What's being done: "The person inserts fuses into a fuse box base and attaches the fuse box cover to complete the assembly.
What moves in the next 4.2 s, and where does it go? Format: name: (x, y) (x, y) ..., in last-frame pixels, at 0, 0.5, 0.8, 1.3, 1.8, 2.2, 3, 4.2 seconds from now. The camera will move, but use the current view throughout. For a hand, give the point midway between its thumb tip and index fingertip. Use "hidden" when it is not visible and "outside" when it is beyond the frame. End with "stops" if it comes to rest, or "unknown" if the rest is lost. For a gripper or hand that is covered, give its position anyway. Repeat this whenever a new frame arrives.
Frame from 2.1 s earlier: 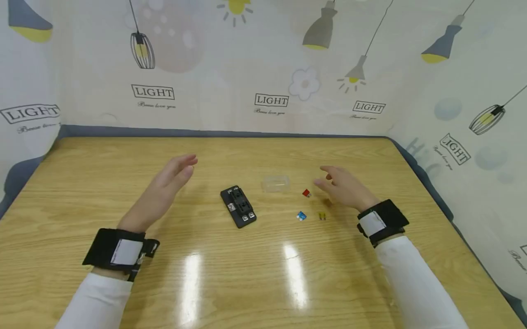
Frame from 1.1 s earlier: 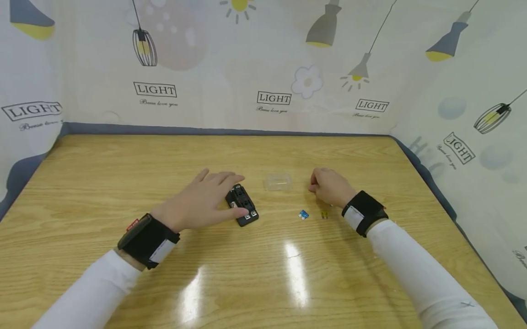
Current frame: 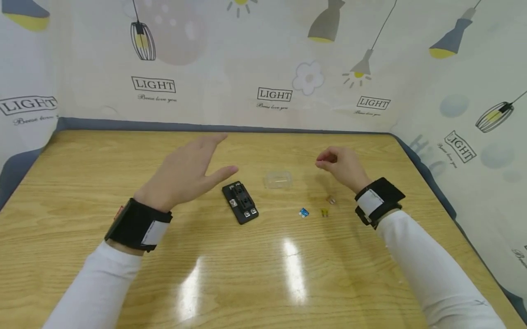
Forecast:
red blade fuse: (318, 164) (299, 161) (287, 164) (266, 171) (258, 173) (254, 175) (229, 169) (232, 170)
left hand: (234, 153) (248, 170) (255, 171) (263, 169) (263, 175) (257, 177) (235, 172) (234, 170)
right hand: (315, 162) (300, 159) (288, 162) (268, 170) (264, 172) (264, 174) (292, 164) (314, 153)

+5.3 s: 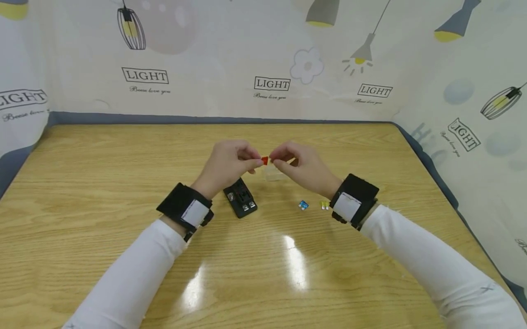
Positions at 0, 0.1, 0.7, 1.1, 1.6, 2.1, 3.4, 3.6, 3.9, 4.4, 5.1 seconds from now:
red blade fuse: (265, 161) (266, 161) (264, 163) (267, 162) (270, 165) (271, 168) (249, 149) (243, 155) (242, 167) hidden hidden
left hand: (262, 162) (262, 161) (261, 165) (246, 171) (239, 183) (241, 187) (238, 189) stops
right hand: (273, 161) (271, 162) (266, 165) (270, 163) (273, 165) (274, 168) (252, 150) (246, 155) (248, 167) (248, 176) (243, 177)

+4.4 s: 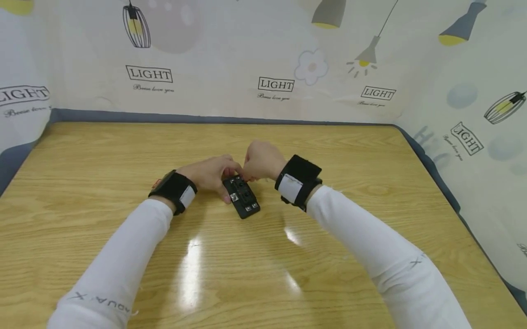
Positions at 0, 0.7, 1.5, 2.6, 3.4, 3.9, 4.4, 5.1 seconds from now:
left hand: (240, 189) (239, 190) (239, 189) (240, 189) (238, 192) (240, 185) (240, 190) (233, 174)
right hand: (251, 177) (246, 178) (246, 179) (246, 181) (235, 183) (236, 181) (244, 179) (266, 161)

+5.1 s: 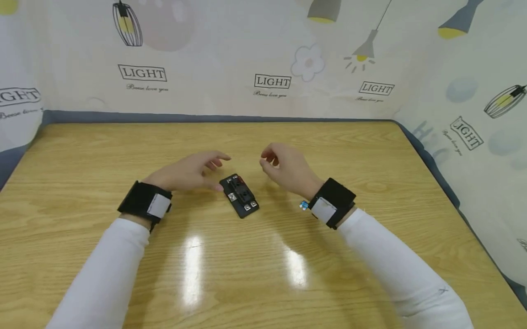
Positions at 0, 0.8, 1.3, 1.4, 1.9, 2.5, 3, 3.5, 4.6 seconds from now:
orange blade fuse: (331, 191) (331, 191) (331, 191) (331, 191) (331, 191) (330, 190) (332, 189) (334, 173) (286, 158)
left hand: (230, 174) (206, 173) (225, 193) (231, 199) (247, 217) (251, 208) (250, 204) (248, 194) (259, 183)
right hand: (263, 160) (306, 156) (317, 166) (317, 169) (326, 184) (328, 187) (330, 185) (330, 168) (287, 159)

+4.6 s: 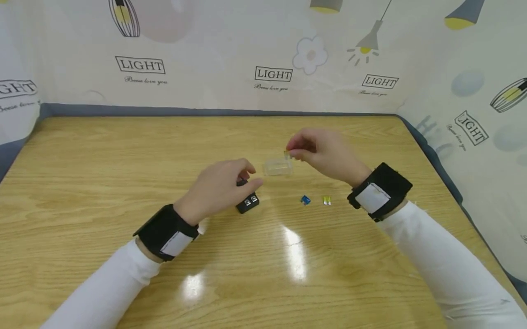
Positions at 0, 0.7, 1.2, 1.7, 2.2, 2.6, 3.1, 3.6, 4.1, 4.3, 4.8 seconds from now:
orange blade fuse: (287, 154) (261, 172) (257, 179) (249, 179) (248, 171) (240, 172) (245, 170) (248, 176) (248, 175) (248, 178) (252, 173)
left hand: (260, 178) (261, 178) (256, 183) (249, 187) (252, 177) (239, 177) (247, 174) (250, 179) (247, 176) (249, 178) (252, 172)
right hand: (288, 154) (265, 166) (263, 171) (281, 167) (296, 165) (306, 160) (310, 159) (312, 159) (317, 153) (318, 152) (317, 145)

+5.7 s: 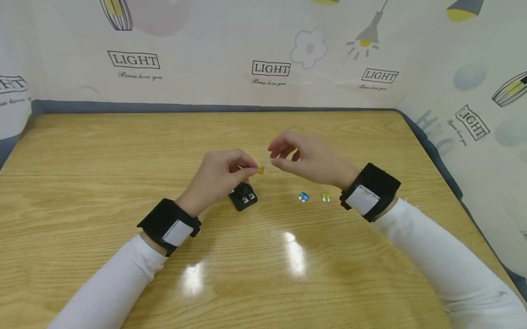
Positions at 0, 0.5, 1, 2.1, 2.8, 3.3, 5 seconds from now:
left hand: (258, 171) (257, 169) (254, 168) (238, 178) (241, 185) stops
right hand: (272, 158) (261, 171) (260, 166) (265, 170) (267, 171) (265, 168) (247, 183)

